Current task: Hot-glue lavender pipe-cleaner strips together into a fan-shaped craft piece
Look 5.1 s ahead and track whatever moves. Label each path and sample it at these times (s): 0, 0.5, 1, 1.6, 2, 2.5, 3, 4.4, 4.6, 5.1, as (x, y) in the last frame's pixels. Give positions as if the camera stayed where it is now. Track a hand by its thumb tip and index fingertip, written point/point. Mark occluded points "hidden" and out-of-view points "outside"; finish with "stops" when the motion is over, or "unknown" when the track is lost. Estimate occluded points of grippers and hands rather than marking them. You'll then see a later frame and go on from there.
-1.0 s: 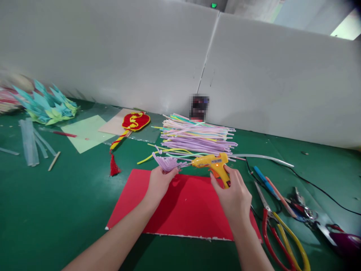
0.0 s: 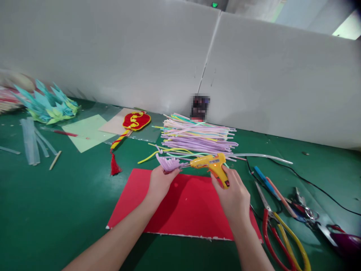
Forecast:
lavender pipe-cleaner fan piece: (169, 163) (169, 163) (169, 163) (169, 163) (169, 163) (168, 163) (168, 162) (179, 170) stops
yellow hot glue gun: (212, 165) (212, 165) (212, 165) (214, 165) (215, 164) (217, 164) (217, 163) (201, 167) stops
left hand: (179, 169)/(178, 163) (179, 168)/(178, 163) (179, 169)/(178, 163) (179, 168)/(178, 163) (179, 168)/(178, 163) (178, 168)/(178, 163) (178, 167)/(177, 162) (187, 175)/(187, 172) (188, 177)/(187, 173) (189, 178)/(188, 174)
right hand: (215, 175)/(221, 167) (216, 176)/(221, 167) (217, 175)/(221, 167) (218, 175)/(222, 166) (219, 175)/(223, 166) (221, 174)/(225, 166) (221, 174)/(227, 165) (210, 173)/(206, 172) (208, 174)/(206, 176) (209, 173)/(207, 176)

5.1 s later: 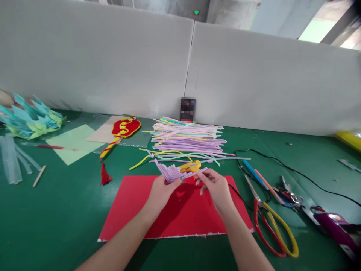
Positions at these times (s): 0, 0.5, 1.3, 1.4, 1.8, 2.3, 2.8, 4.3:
right hand: (198, 172)/(198, 175) (199, 173)/(198, 175) (199, 172)/(199, 175) (199, 173)/(198, 175) (199, 172)/(199, 175) (199, 173)/(199, 175) (199, 172)/(199, 175) (204, 172)/(204, 172)

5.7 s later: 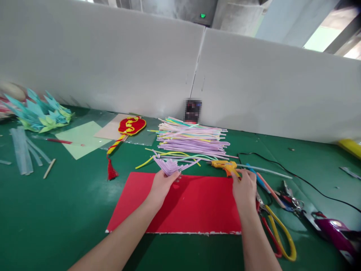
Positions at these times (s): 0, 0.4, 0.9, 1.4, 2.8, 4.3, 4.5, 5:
lavender pipe-cleaner fan piece: (170, 166) (173, 168) (179, 171) (179, 171) (179, 172) (187, 179) (186, 179) (186, 182)
left hand: (180, 172)/(179, 170) (183, 174)/(183, 175) (187, 179)/(186, 178) (187, 179)/(187, 178) (188, 179)/(188, 180) (179, 173)/(177, 162) (177, 175)/(177, 168) (171, 169)/(174, 165)
right hand: (234, 170)/(236, 170) (201, 171)/(198, 169) (203, 172)/(201, 172) (202, 172)/(205, 173) (205, 172)/(201, 168) (203, 171)/(205, 166) (204, 171)/(209, 163) (202, 173)/(205, 167)

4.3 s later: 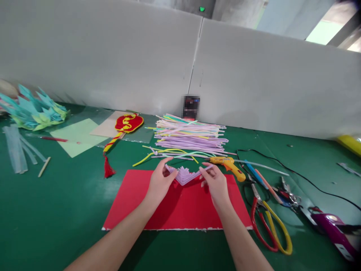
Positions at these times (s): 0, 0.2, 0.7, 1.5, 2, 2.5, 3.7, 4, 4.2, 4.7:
single lavender pipe-cleaner strip: hidden hidden hidden (174, 156) (200, 168) (209, 166) (185, 175) (185, 176) (187, 180) (189, 184)
left hand: (176, 170)/(174, 160) (175, 172)/(175, 165) (169, 167)/(171, 162) (167, 161)/(168, 162) (181, 170)/(182, 169) (171, 167)/(174, 163) (184, 176)/(182, 175) (185, 177)/(182, 176) (186, 180)/(185, 179) (188, 183)/(189, 185)
right hand: (201, 168)/(203, 163) (202, 168)/(207, 160) (199, 170)/(203, 164) (201, 168)/(201, 164) (206, 166)/(199, 166) (209, 165)/(204, 164) (197, 171)/(196, 176) stops

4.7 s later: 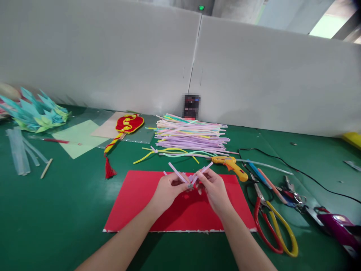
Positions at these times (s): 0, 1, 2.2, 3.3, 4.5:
lavender pipe-cleaner fan piece: (182, 179) (182, 179) (182, 180) (192, 163) (194, 163)
single lavender pipe-cleaner strip: (190, 184) (202, 170) (204, 168) (198, 173) (200, 171)
left hand: (189, 184)/(190, 185) (175, 172)/(177, 172) (180, 182)/(181, 176) (189, 166)/(187, 162) (194, 169)/(190, 165)
right hand: (198, 173)/(197, 176) (203, 169)/(201, 171) (204, 166)/(202, 166) (200, 166)/(195, 170) (201, 167)/(196, 170)

